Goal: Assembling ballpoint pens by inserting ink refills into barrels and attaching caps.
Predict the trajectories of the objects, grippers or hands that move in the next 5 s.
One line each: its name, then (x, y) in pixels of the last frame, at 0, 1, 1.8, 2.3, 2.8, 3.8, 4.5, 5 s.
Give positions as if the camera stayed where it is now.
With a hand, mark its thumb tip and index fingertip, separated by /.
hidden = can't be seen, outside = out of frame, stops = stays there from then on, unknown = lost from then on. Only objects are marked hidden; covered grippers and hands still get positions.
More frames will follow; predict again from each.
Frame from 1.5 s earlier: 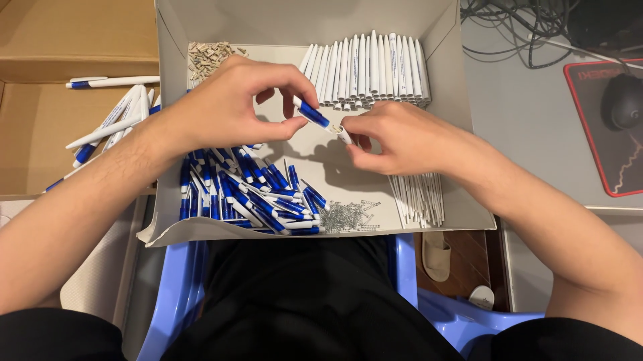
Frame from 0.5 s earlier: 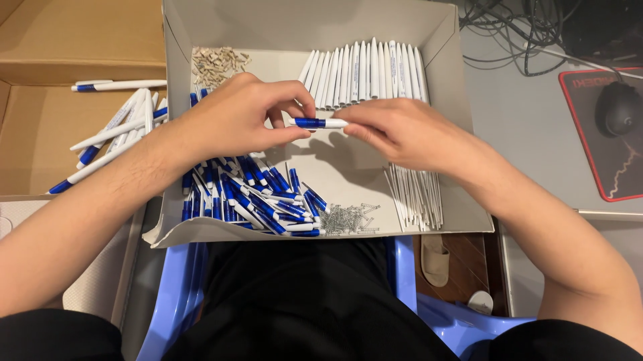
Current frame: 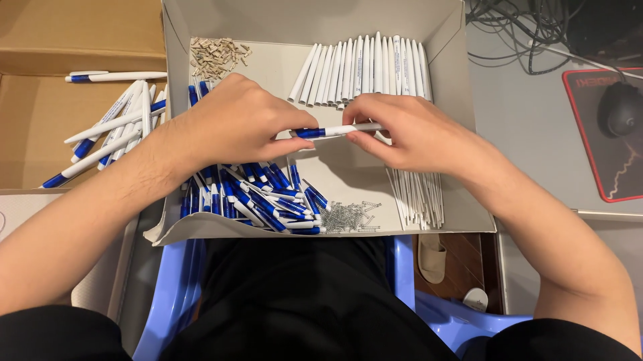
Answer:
white pen barrel: (357, 128) (349, 138) (356, 138) (350, 140) (350, 137) (357, 135) stops
right hand: (351, 136)/(349, 130) (347, 142)/(343, 139) (349, 149)/(344, 138) (347, 144)/(341, 141) (347, 142)/(344, 138) (347, 147)/(344, 133) (348, 140)/(349, 135) (348, 143)/(350, 133)

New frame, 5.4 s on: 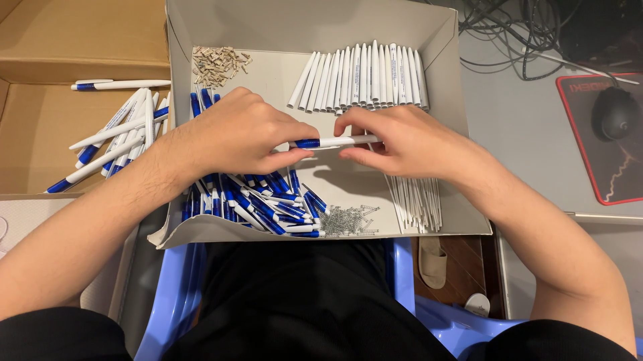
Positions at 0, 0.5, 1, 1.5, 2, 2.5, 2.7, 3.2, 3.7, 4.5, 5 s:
blue pen cap with white clip: (306, 143) (306, 143) (306, 144) (307, 140) (306, 135) (308, 129) (269, 90) (48, 72) (80, 140) (112, 165) (122, 164)
white pen barrel: (352, 140) (352, 140) (343, 140) (346, 137) (350, 133) (341, 132) (326, 101) (41, 30) (66, 93) (105, 116) (126, 115)
left hand: (310, 153)/(312, 145) (309, 153)/(309, 144) (310, 152)/(309, 143) (306, 144)/(311, 140) (307, 139)/(312, 135) (308, 132)/(316, 128) (276, 100)/(284, 86) (48, 81)/(79, 55) (101, 151)/(107, 126) (129, 177)/(139, 164) (128, 185)/(147, 146)
right hand: (345, 152)/(342, 139) (346, 152)/(342, 139) (347, 141)/(350, 146) (348, 141)/(349, 142) (348, 142)/(344, 135) (348, 136)/(347, 146) (358, 121)/(343, 119) (361, 125)/(349, 112) (389, 137)/(382, 127) (386, 180)/(404, 183) (396, 171)/(407, 180)

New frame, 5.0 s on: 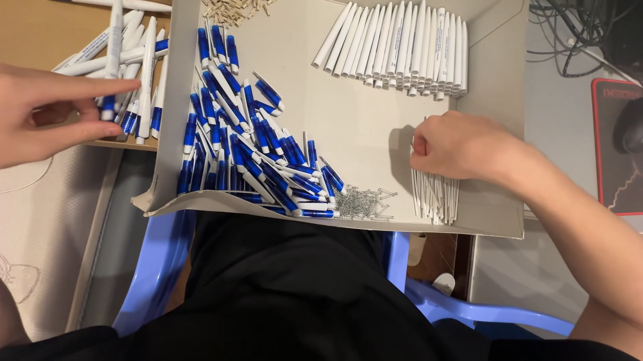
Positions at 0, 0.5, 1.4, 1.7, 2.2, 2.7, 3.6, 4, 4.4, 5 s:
blue pen cap with white clip: (109, 105) (122, 115) stops
white pen barrel: (115, 42) (138, 56) stops
thin white ink refill: hidden (403, 180) (418, 127) (412, 124) (420, 134) (390, 128) (389, 121) (392, 121) (392, 120) (393, 127)
small metal spring: hidden hidden hidden hidden hidden (379, 107) (372, 105) (376, 101) (374, 102) (383, 120)
left hand: (115, 131)/(139, 86) (222, 37)/(224, 35) (366, 186)/(358, 172) (380, 186)/(373, 181) (377, 169)/(380, 171) (372, 102)/(374, 104) (359, 95)/(361, 103) (363, 92)/(365, 98) (364, 94)/(366, 100) (376, 117)/(374, 117)
right hand: (423, 156)/(432, 168) (393, 174)/(419, 176) (425, 137)/(435, 145) (422, 134)/(424, 139) (424, 129)/(423, 135) (400, 133)/(391, 134) (399, 128)/(394, 128) (402, 128)/(399, 129) (403, 128)/(398, 130) (392, 129)/(395, 127)

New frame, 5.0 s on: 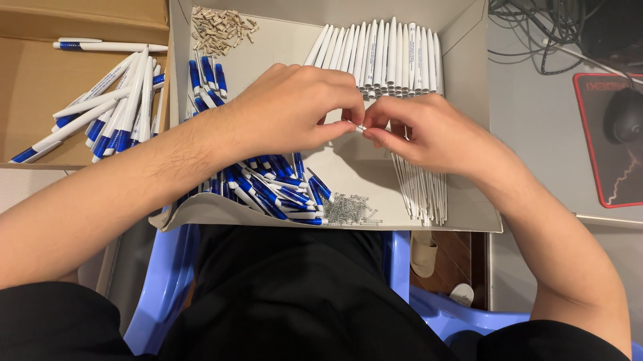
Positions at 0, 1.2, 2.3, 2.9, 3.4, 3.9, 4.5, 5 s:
thin white ink refill: (370, 133) (378, 133) (387, 125) (381, 118) (365, 105) hidden hidden hidden
white pen barrel: (316, 47) (309, 53) (334, 111) (333, 112) (364, 117) (366, 121) (371, 123) (367, 130)
left hand: (351, 125)/(351, 125) (286, 73)/(294, 86) (340, 117)/(343, 107) (347, 116)/(338, 110) (361, 116)/(364, 112) (338, 100)/(337, 104) (229, 44)/(234, 37) (238, 50)/(235, 61)
right hand: (369, 135)/(372, 133) (377, 134)/(373, 135) (378, 124)/(373, 127) (377, 122)/(365, 105) (364, 136)/(368, 130) (369, 130)/(373, 134) (372, 127)/(385, 132) (370, 136)/(373, 140)

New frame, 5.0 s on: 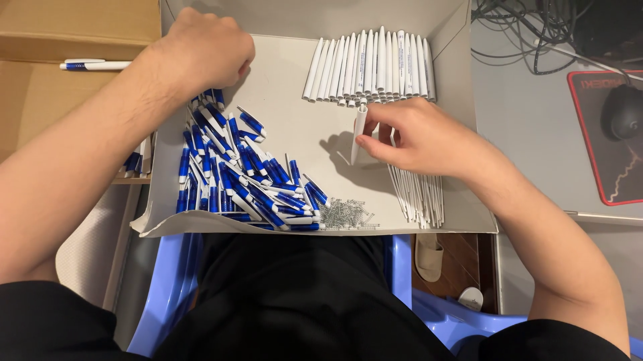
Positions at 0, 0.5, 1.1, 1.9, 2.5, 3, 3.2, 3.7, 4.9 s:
white pen barrel: (358, 134) (356, 141) (355, 144) (355, 144) (355, 147) (355, 147) (355, 149) (354, 150) (373, 122)
small beige plastic pen insert: hidden (361, 110) (361, 120) (358, 120) (356, 122) (355, 121) (355, 122) (354, 125) hidden
blue pen cap with white clip: (252, 122) (252, 122) (252, 122) (252, 122) (304, 99) (346, 92) (347, 94) (351, 102) (316, 127)
left hand: (233, 63)/(231, 73) (342, 108)/(348, 105) (355, 115)/(359, 119) (294, 112)/(301, 100) (298, 104)/(302, 100) (343, 90)/(349, 78) (344, 93)/(350, 80) (348, 102)/(353, 90) (307, 144)/(329, 119)
right hand: (361, 140)/(364, 144) (360, 148)/(366, 150) (361, 151)/(372, 151) (361, 149)/(372, 153) (360, 152)/(374, 158) (360, 152)/(374, 158) (360, 153)/(373, 158) (359, 155)/(375, 158) (377, 125)/(359, 117)

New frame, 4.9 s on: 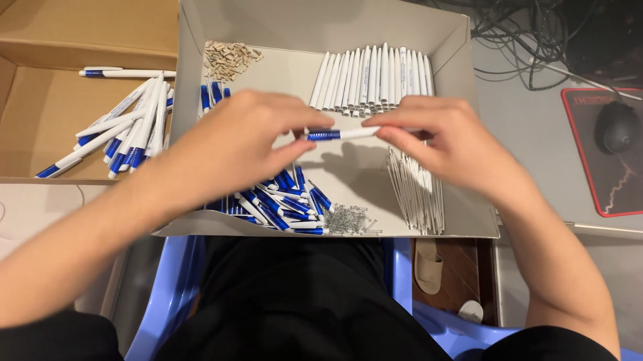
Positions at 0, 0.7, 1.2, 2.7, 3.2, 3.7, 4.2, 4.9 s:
white pen barrel: (377, 131) (366, 152) (369, 144) (364, 155) stops
blue pen cap with white clip: (323, 135) (308, 144) (305, 148) (308, 150) (307, 150) stops
left hand: (315, 151)/(336, 128) (295, 155)/(308, 139) (297, 159)/(304, 142) (294, 158)/(303, 145) (293, 160)/(301, 147) (293, 162)/(301, 145) (291, 164)/(302, 146) (295, 166)/(306, 151)
right hand: (380, 134)/(364, 127) (371, 158)/(356, 148) (381, 151)/(376, 144) (388, 165)/(385, 147) (388, 162)/(385, 155) (388, 162)/(386, 161) (388, 162)/(386, 161) (390, 156)/(394, 173)

